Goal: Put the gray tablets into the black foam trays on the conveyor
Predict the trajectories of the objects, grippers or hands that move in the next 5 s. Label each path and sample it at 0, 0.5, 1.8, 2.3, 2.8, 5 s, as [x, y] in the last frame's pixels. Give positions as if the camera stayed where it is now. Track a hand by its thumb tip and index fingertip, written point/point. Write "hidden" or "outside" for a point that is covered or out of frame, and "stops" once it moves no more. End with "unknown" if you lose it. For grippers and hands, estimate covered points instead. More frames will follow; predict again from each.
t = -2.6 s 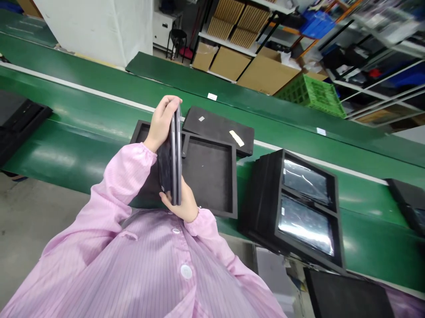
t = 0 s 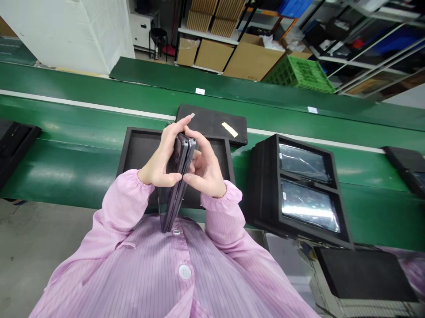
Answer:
gray tablet: [182, 181] [184, 184] [180, 176] [161, 166] [170, 169] [186, 158]
gray tablet: [175, 180] [176, 182] [170, 173] [159, 169] [166, 173] hidden
right hand: [181, 176]/[182, 132] [185, 166]/[186, 134] [170, 214]/[196, 174] [165, 221]/[173, 160] [181, 220]/[174, 166] [144, 230]/[144, 233]

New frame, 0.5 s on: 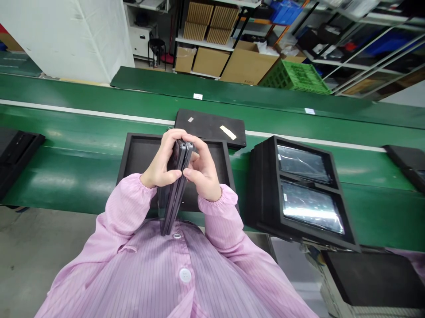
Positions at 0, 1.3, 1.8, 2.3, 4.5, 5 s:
gray tablet: [180, 185] [176, 175] [162, 170] [171, 173] [187, 162] [182, 164]
gray tablet: [173, 185] [167, 176] [157, 172] [165, 176] hidden hidden
clear plastic film: hidden hidden hidden hidden [129, 187] [181, 165]
right hand: [182, 169]/[182, 138] [168, 215]/[191, 176] [163, 223]/[170, 164] [179, 221]/[172, 169] [144, 234]/[145, 236] [212, 180]/[213, 177]

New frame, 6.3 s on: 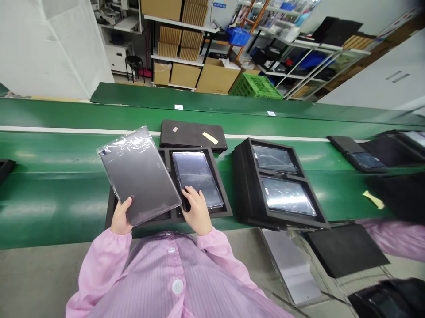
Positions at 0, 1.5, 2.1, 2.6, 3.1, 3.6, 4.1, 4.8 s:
gray tablet: [197, 179] [189, 177] [189, 177] [189, 177] [195, 180] [203, 182] [255, 188] [305, 193]
gray tablet: [139, 176] [164, 178] [156, 177] [158, 176] [143, 184] [138, 183] [211, 168] [285, 153]
black foam tray: [169, 185] [169, 185] [169, 185] [169, 185] [169, 184] [172, 184] [236, 179] [296, 174]
clear plastic film: [138, 174] [91, 236] [154, 176] hidden hidden hidden hidden hidden
left hand: [132, 195]/[129, 189] [142, 215]/[145, 203] [140, 211]/[142, 195] [134, 196]/[140, 181] [134, 202]/[128, 190] unknown
right hand: [183, 204]/[180, 192] [124, 281]/[130, 271] [176, 178]/[180, 170] [155, 197]/[151, 177] [212, 178]/[215, 173] [221, 185]/[221, 185] unknown

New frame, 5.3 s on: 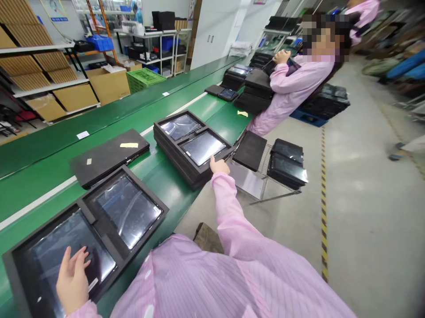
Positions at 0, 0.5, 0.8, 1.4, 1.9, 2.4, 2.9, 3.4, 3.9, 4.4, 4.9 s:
clear plastic film with white label: [70, 256] [70, 256] [70, 256] [70, 256] [70, 256] [70, 256] [70, 271] [100, 266] [72, 295] outside [35, 282]
left hand: [83, 252]/[68, 248] [83, 253]/[74, 247] [82, 255]/[75, 249] [81, 257]/[77, 252] [96, 265]/[94, 255] [88, 313]/[85, 302] [94, 311]/[91, 300] [90, 317]/[92, 303] [67, 313]/[66, 305] [60, 315]/[60, 305] [60, 306]/[65, 301]
right hand: [211, 159]/[215, 161] [190, 180]/[193, 180] [191, 183]/[197, 180] [204, 180]/[209, 177] [186, 193]/[188, 194] [89, 217]/[86, 215] [82, 243]/[86, 244] [121, 226]/[129, 224] [81, 273]/[89, 274] outside [53, 224]/[45, 232]

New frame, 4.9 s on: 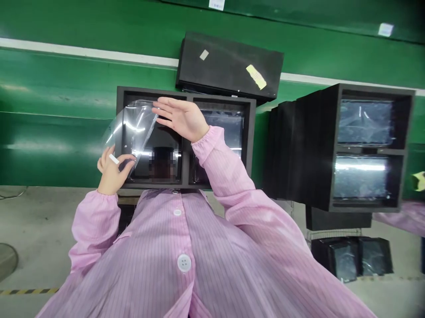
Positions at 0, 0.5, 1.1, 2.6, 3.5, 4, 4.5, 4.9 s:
gray tablet: [219, 146] [219, 146] [219, 146] [219, 146] [219, 146] [219, 146] [216, 150] [209, 151]
clear plastic film with white label: [131, 134] [149, 141] [141, 140] [150, 143] stops
clear plastic film with white label: [219, 146] [219, 146] [219, 146] [204, 166] [178, 166] [213, 146] [217, 150] [209, 151]
left hand: [132, 161]/[133, 160] [132, 161]/[133, 157] [131, 161]/[133, 154] [195, 173]/[198, 163] [195, 172]/[190, 165] [193, 163]/[184, 145] [208, 151]/[197, 141] [193, 153]/[183, 134]
right hand: [169, 98]/[157, 98] [181, 109]/[174, 107] [181, 106]/[172, 103] [200, 181]/[202, 184] [166, 183]/[171, 180] [295, 138]/[290, 134] [220, 167]/[227, 153] [218, 158]/[220, 146]

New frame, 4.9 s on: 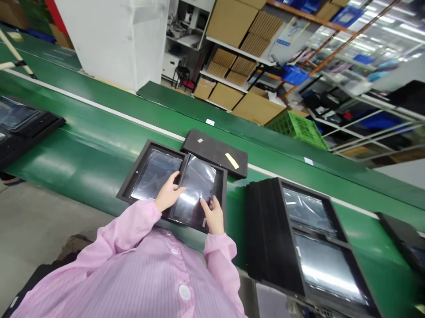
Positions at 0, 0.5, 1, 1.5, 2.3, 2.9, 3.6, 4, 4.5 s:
gray tablet: [155, 175] [163, 172] [172, 169] [185, 164] [188, 177] [199, 179] [201, 184] [199, 186] [199, 181]
gray tablet: [195, 192] [161, 178] [158, 177] [180, 175] [181, 179] [191, 180] [193, 185] [191, 187] [191, 181]
clear plastic film with white label: [195, 192] [161, 178] [158, 177] [180, 176] [175, 181] [187, 180] stops
left hand: [183, 187]/[179, 174] [154, 176]/[145, 171] [154, 166]/[149, 166] [156, 171]/[149, 171] [178, 144]/[184, 153] [191, 147]/[191, 155] [194, 151]/[195, 158] [191, 154]/[192, 160] [191, 148]/[191, 157]
right hand: [200, 198]/[203, 194] [170, 186]/[172, 188] [168, 186]/[172, 183] [177, 176]/[179, 176] [171, 209]/[187, 174] [203, 200]/[196, 180] [200, 198]/[198, 182] [198, 200]/[197, 184] [200, 193]/[194, 178]

